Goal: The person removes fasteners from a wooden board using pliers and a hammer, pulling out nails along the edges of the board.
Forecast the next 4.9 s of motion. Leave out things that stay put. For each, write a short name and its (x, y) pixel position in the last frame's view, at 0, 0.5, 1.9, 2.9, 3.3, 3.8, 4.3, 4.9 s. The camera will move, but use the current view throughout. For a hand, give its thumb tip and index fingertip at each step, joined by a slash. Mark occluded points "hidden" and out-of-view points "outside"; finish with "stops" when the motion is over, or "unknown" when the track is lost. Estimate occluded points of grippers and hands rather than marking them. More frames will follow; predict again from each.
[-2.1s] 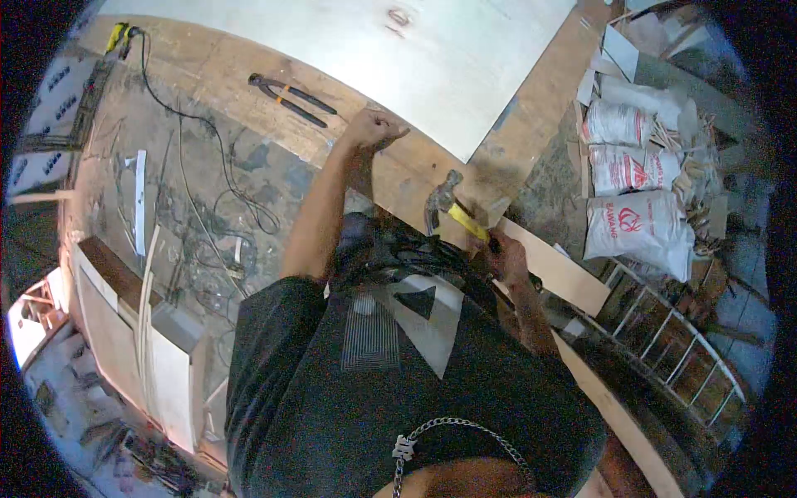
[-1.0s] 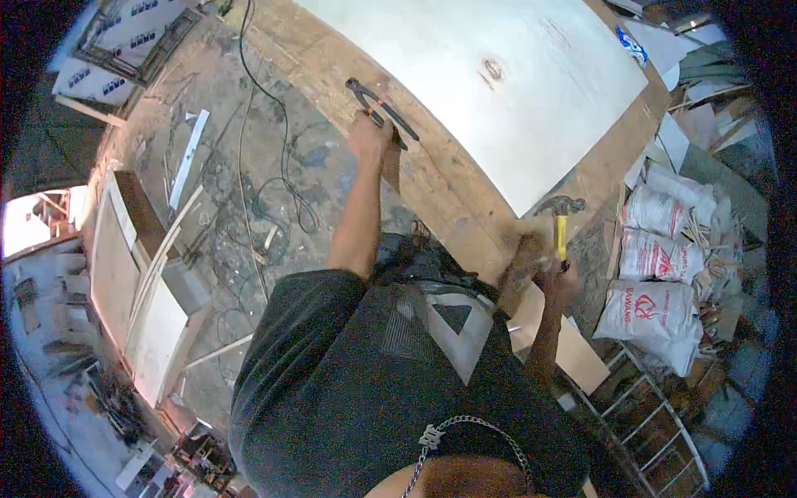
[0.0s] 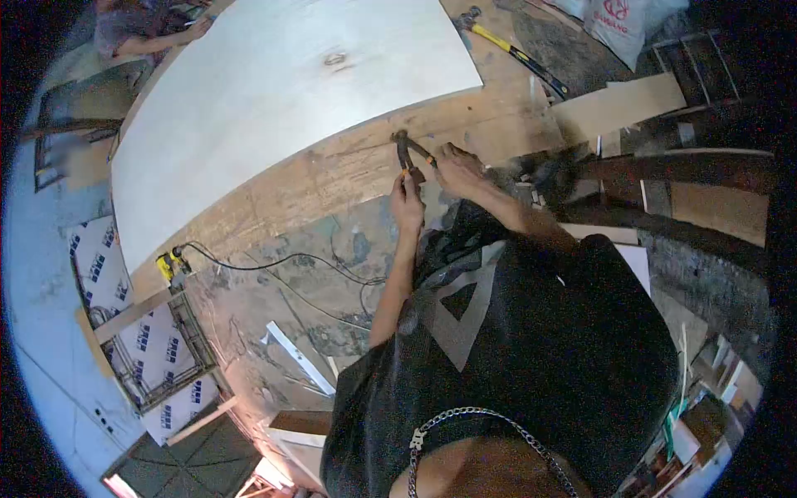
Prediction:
black pincers with orange bands: (415, 159) (435, 137) (430, 145) (427, 140) (423, 143) (408, 143) (414, 143) (441, 143)
left hand: (408, 173)/(412, 170) (421, 144)/(429, 147) (426, 146)/(418, 161) (419, 147)/(413, 155) (419, 107)/(415, 87) (426, 109)/(440, 87) (422, 113)/(441, 84) (422, 112)/(436, 88)
right hand: (435, 165)/(436, 144) (451, 150)/(457, 137) (433, 159)/(442, 148) (406, 177)/(434, 142) (398, 165)/(418, 151) (385, 156)/(390, 153) (403, 156)/(404, 152) (435, 154)/(441, 140)

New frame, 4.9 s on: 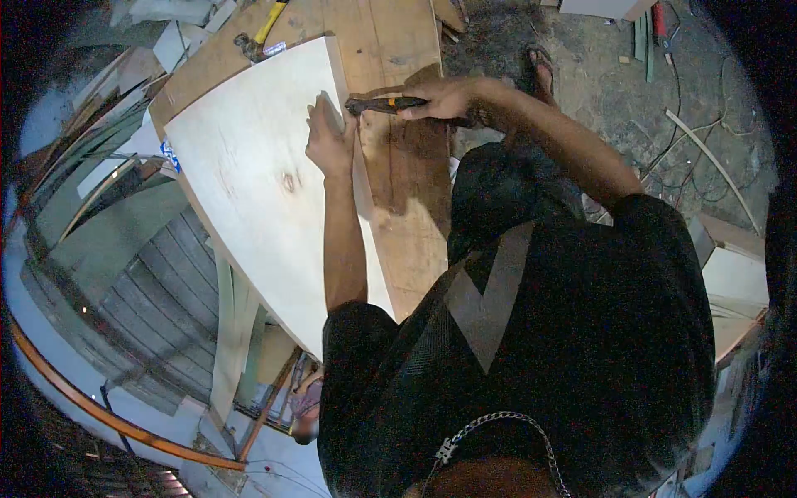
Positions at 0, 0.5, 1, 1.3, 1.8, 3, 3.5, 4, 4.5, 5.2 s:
black pincers with orange bands: (389, 103) (387, 113) (385, 126) (387, 117) (393, 131) (385, 112) (387, 121) (386, 137) (386, 119) (385, 120)
right hand: (400, 117)/(388, 98) (400, 124)/(396, 110) (393, 140)/(399, 139) (397, 130)/(393, 116) (406, 140)/(397, 130) (400, 119)/(393, 118) (402, 128)/(402, 123) (402, 150)/(404, 136) (399, 130)/(391, 119) (398, 125)/(398, 123)

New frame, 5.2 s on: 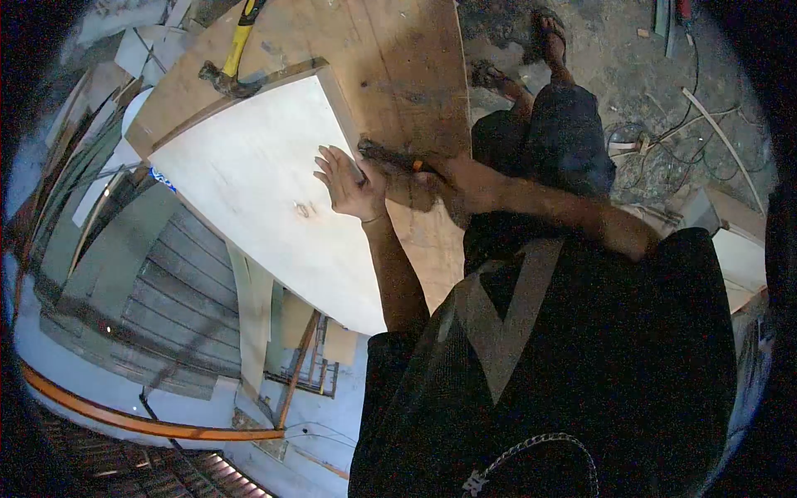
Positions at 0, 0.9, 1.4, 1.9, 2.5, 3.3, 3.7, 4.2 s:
right hand: (422, 172)/(419, 159) (424, 173)/(411, 152) (425, 184)/(421, 168) (418, 189)/(418, 173) (416, 182)/(410, 158) (414, 189)/(412, 178) (417, 174)/(412, 166) (416, 177)/(419, 172)

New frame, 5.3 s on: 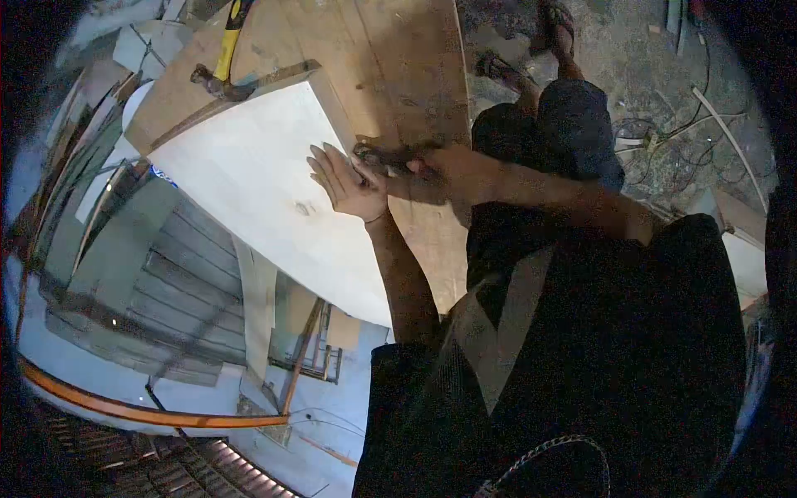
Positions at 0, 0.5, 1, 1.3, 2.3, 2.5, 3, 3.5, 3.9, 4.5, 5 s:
black pincers with orange bands: (400, 159) (397, 177) (400, 173) (398, 164) (423, 171) (466, 150) (525, 74) outside outside (367, 82) (362, 125)
right hand: (412, 170)/(416, 163) (415, 192)/(420, 191) (414, 179)/(415, 185) (412, 169)/(409, 166) (434, 180)/(441, 185) (489, 166)/(486, 164) (539, 107)/(528, 97) outside outside (389, 72)/(374, 60) (373, 103)/(357, 104)

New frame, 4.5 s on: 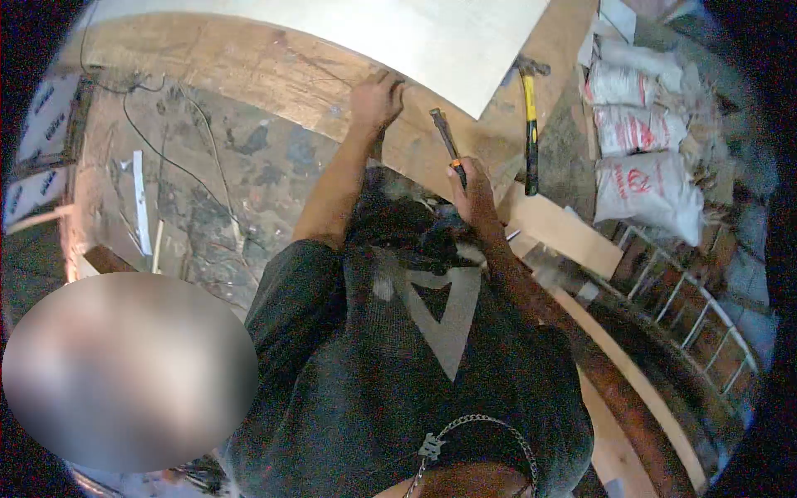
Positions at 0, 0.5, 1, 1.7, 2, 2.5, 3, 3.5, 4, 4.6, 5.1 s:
black pincers with orange bands: (451, 149) (430, 119) (426, 116) (421, 128) (421, 134) (428, 127) (469, 146) (462, 143) (461, 146) (468, 143) (450, 134)
left hand: (404, 80)/(399, 79) (401, 83)/(399, 79) (369, 95)/(360, 87) (354, 96)/(345, 88) (356, 94)/(345, 87) (359, 95)/(352, 86) (406, 86)/(398, 79) (396, 82)/(391, 78) (403, 85)/(400, 80) (405, 92)/(404, 80) (399, 88)/(395, 81)
right hand: (451, 169)/(457, 161) (442, 146)/(445, 133) (434, 137)/(441, 118) (432, 144)/(436, 129) (434, 146)/(439, 129) (440, 143)/(446, 126) (476, 159)/(480, 162) (470, 155)/(473, 159) (468, 158)/(473, 162) (473, 155)/(478, 159) (456, 147)/(457, 144)

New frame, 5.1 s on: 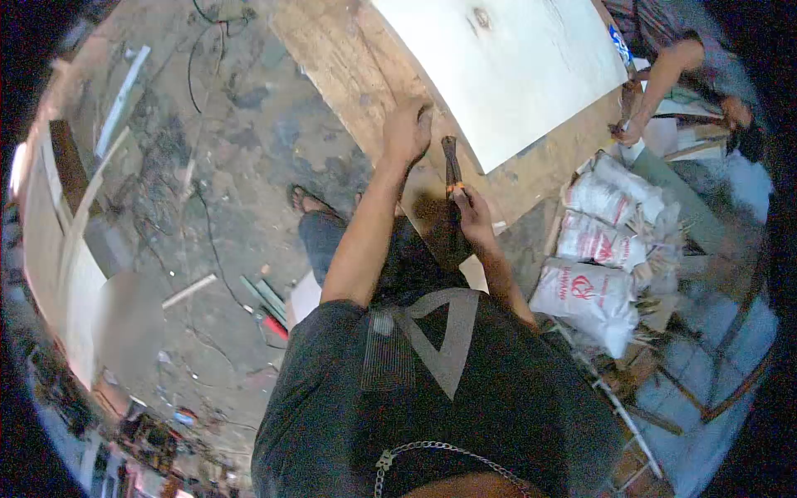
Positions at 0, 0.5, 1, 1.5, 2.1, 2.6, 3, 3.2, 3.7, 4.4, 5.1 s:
black pincers with orange bands: (453, 173) (431, 152) (405, 135) (414, 117) (409, 126) (406, 128) (414, 129) (413, 129) (416, 142) (416, 139) (407, 116)
left hand: (432, 109)/(431, 101) (432, 98)/(431, 92) (469, 140)/(506, 131) (464, 131)/(502, 135) (448, 126)/(494, 134) (448, 109)/(494, 121) (448, 118)/(495, 122) (447, 122)/(494, 124) (446, 115)/(490, 124) (445, 115)/(486, 123) (445, 120)/(485, 118)
right hand: (456, 186)/(454, 185) (433, 159)/(421, 162) (396, 145)/(390, 136) (404, 129)/(404, 113) (396, 134)/(399, 126) (390, 137)/(397, 127) (397, 137)/(398, 126) (395, 136)/(395, 128) (404, 152)/(402, 141) (405, 151)/(402, 141) (396, 122)/(390, 120)

